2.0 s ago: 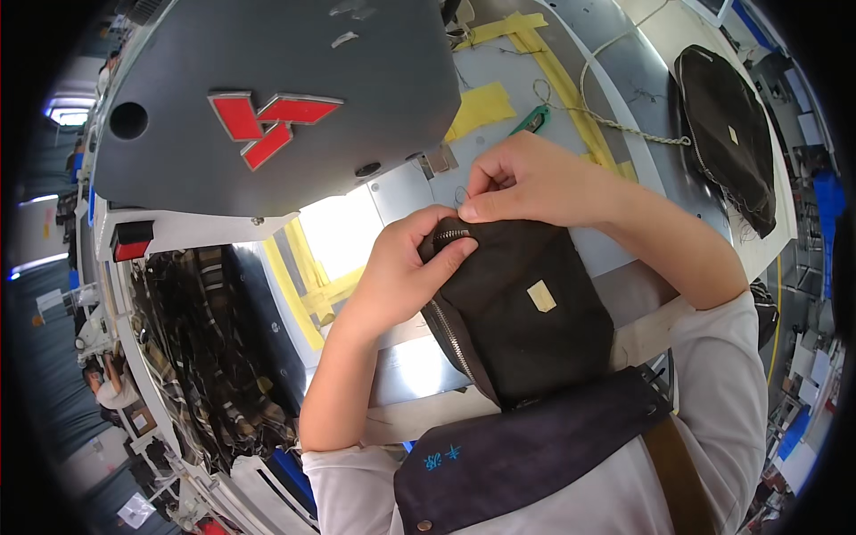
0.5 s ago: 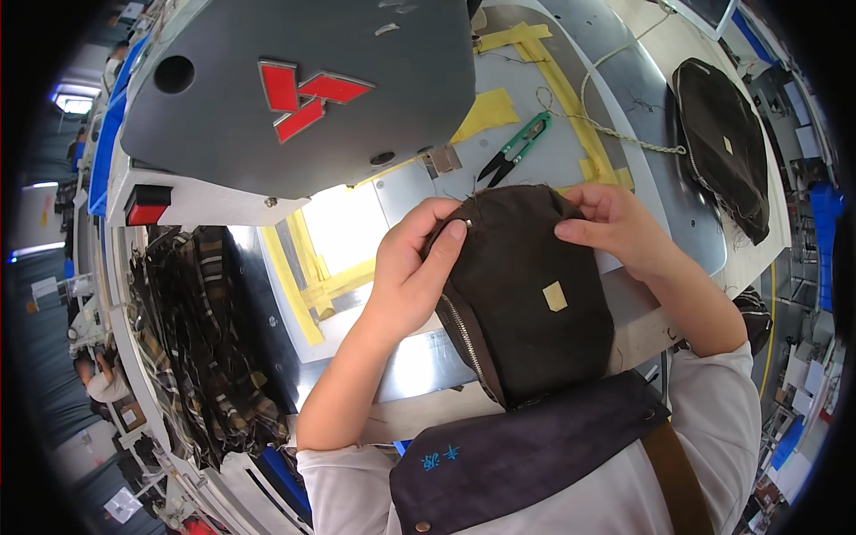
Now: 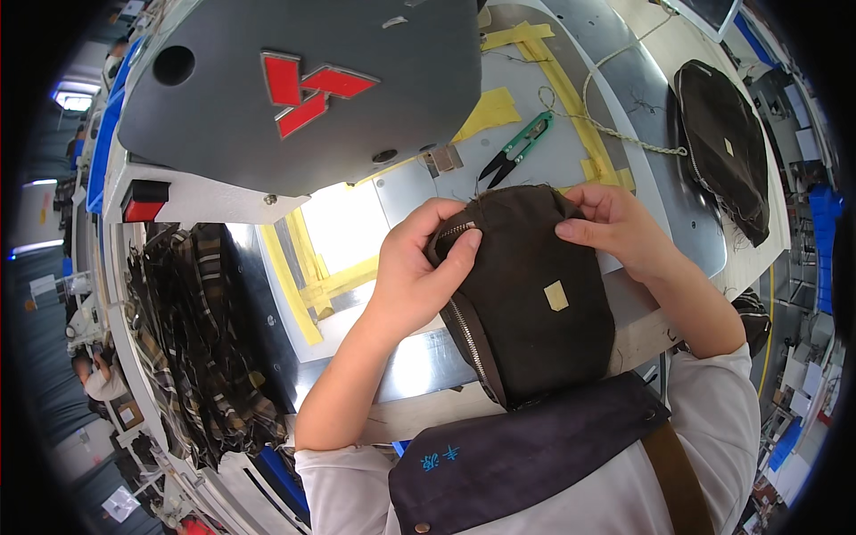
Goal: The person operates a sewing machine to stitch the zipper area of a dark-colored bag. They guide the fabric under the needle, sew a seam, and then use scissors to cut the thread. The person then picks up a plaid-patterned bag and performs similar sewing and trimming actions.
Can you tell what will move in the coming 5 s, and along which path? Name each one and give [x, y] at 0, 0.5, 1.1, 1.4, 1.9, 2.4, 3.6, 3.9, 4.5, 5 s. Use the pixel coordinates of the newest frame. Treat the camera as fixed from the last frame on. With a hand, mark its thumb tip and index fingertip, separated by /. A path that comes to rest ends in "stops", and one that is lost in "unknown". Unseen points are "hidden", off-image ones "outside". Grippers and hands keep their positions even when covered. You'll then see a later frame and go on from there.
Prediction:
dark zippered bag: [527, 294] [554, 266] [705, 141] [705, 141] [669, 160] [441, 297] [433, 289] [433, 291] [439, 296] [446, 296]
left hand: [474, 235]/[470, 225] [471, 237]/[456, 186] [476, 252]/[480, 211] [460, 277]/[466, 239] [533, 240]/[497, 147] [435, 244]/[424, 209] [412, 241]/[402, 200] [411, 242]/[399, 202] [414, 252]/[404, 211] [414, 241]/[402, 201]
right hand: [558, 229]/[547, 217] [602, 227]/[585, 198] [729, 122]/[723, 118] [728, 124]/[723, 117] [706, 149]/[696, 119] [546, 274]/[511, 264] [519, 247]/[492, 257] [520, 256]/[494, 259] [510, 261]/[501, 274] [539, 232]/[508, 242]

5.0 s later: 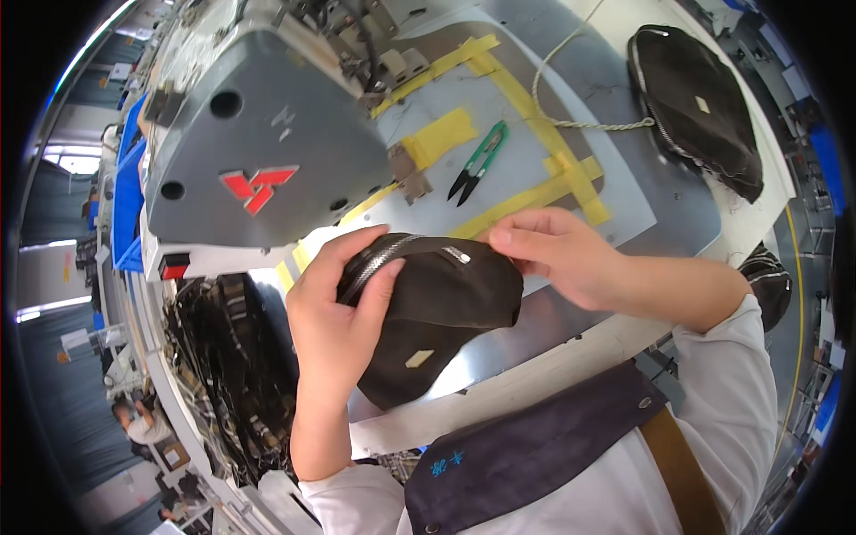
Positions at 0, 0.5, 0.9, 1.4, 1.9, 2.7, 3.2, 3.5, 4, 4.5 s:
dark zippered bag: [428, 308] [617, 90] [681, 103] [692, 105] stops
dark zippered bag with plaid side: hidden hidden hidden [204, 355] [168, 437] [490, 303] [506, 321] [499, 318] [500, 321] [471, 295]
green thread snips: [479, 162] [479, 162] [479, 162] [538, 106] [573, 88] stops
left hand: [387, 265]/[369, 234] [437, 272]/[404, 204] [419, 336]/[415, 300] [216, 377]/[198, 370] [169, 465]/[172, 456] [380, 260]/[381, 231] [434, 254]/[429, 244] [436, 261]/[431, 245] [439, 257]/[428, 245] [419, 243]/[406, 230]
right hand: [495, 237]/[474, 251] [681, 88]/[666, 79] [678, 66]/[674, 35] [571, 108]/[549, 93] [544, 154]/[520, 134] [479, 228]/[484, 240] [468, 277]/[457, 246] [463, 248]/[469, 246] [464, 250]/[460, 243] [472, 203]/[459, 195]

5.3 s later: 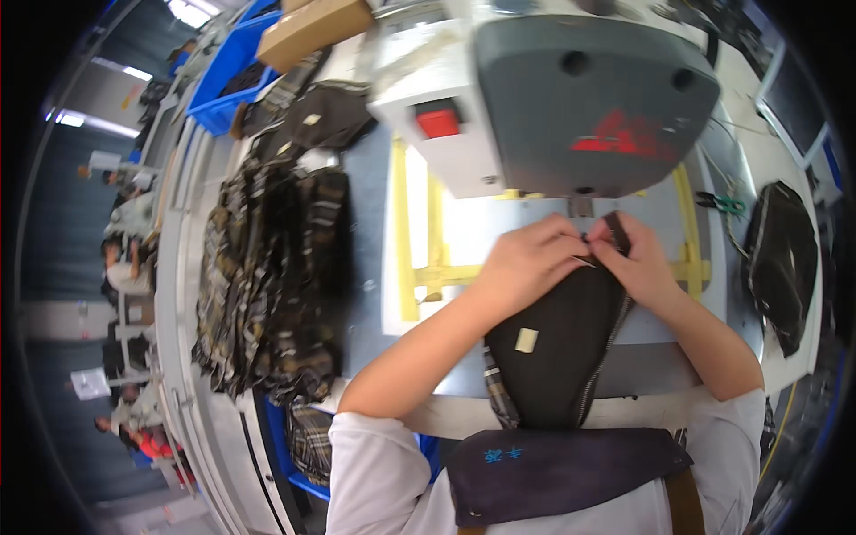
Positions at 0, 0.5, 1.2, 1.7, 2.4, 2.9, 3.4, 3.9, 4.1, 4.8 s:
left hand: [574, 261]/[581, 251] [564, 259]/[564, 247] [586, 265]/[586, 262] [578, 253]/[575, 247] [561, 254]/[561, 245] [562, 259]/[572, 249] [568, 256]/[562, 248] [562, 251]/[563, 240] [563, 253]/[561, 241] [567, 263]/[567, 251]
right hand: [595, 244]/[594, 239] [589, 261]/[588, 253] [596, 235]/[603, 233] [600, 243]/[603, 239] [596, 251]/[600, 241] [595, 258]/[601, 251] [590, 251]/[595, 249] [594, 246]/[595, 241] [593, 244]/[594, 237] [582, 250]/[586, 248]

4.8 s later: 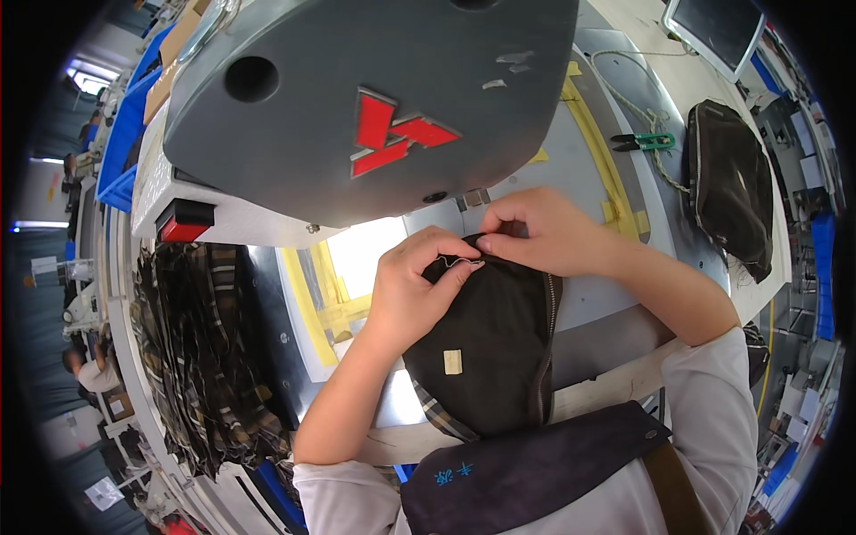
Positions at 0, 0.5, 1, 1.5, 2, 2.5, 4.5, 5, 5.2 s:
dark zippered bag with plaid side: [484, 342] [482, 344] [480, 342] [479, 342] [478, 339] [484, 341] [497, 320] [493, 311] [494, 310]
left hand: [470, 263]/[466, 252] [465, 260]/[456, 251] [472, 251]/[460, 234] [463, 254]/[458, 246] [452, 244]/[447, 238] [467, 251]/[459, 245] [463, 214]/[450, 209] [453, 198]/[441, 188] [454, 193]/[442, 181]
right hand: [484, 244]/[490, 239] [490, 250]/[492, 247] [489, 248]/[489, 244] [485, 248]/[487, 244] [484, 249]/[493, 242] [482, 241]/[486, 238] [501, 206]/[495, 194] [495, 190]/[490, 180] [494, 184]/[488, 177]

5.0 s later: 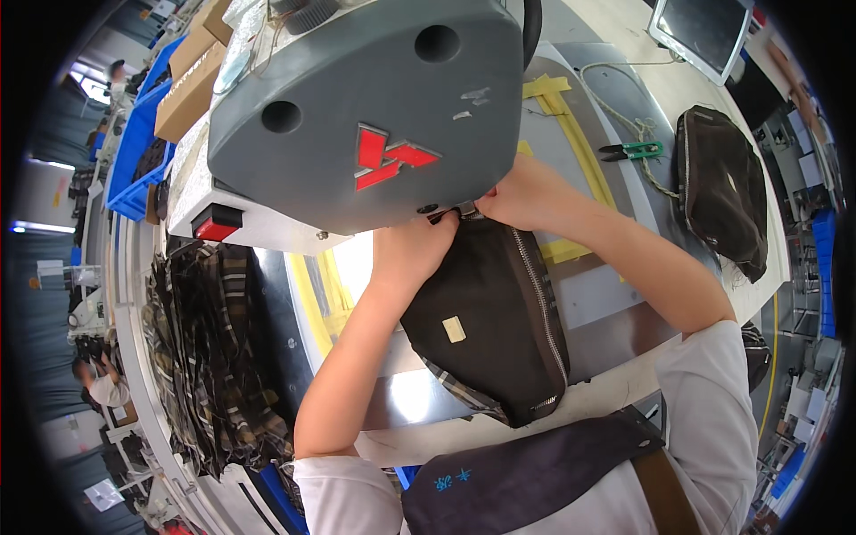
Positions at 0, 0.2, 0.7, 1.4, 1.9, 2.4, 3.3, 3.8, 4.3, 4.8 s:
left hand: [451, 213]/[440, 203] [452, 208]/[441, 196] [452, 218]/[447, 200] [458, 212]/[444, 197] [447, 215]/[443, 197] [454, 210]/[444, 198] [449, 204]/[442, 191] [455, 246]/[452, 219] [456, 247]/[458, 219] [457, 252]/[458, 224]
right hand: [490, 204]/[485, 195] [488, 199]/[483, 192] [493, 213]/[499, 204] [488, 218]/[488, 199] [494, 214]/[495, 200] [487, 201]/[487, 194] [492, 225]/[471, 212] [489, 224]/[476, 208] [485, 205]/[486, 190] [489, 203]/[489, 189]

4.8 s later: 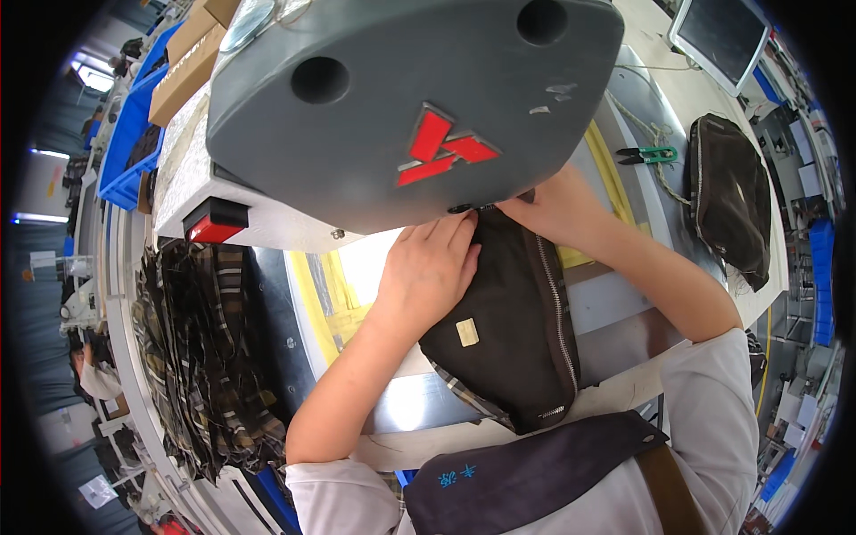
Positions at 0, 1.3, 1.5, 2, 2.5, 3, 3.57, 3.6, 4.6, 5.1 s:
dark zippered bag with plaid side: [503, 325] [488, 328] stops
right hand: [503, 199]/[503, 186] [506, 215]/[497, 210] [507, 217]/[495, 206] [504, 220]/[494, 205] [500, 220]/[495, 208] [509, 202]/[505, 191] [515, 221]/[492, 205] [515, 221]/[492, 206] [514, 234]/[494, 209] [518, 236]/[494, 211]

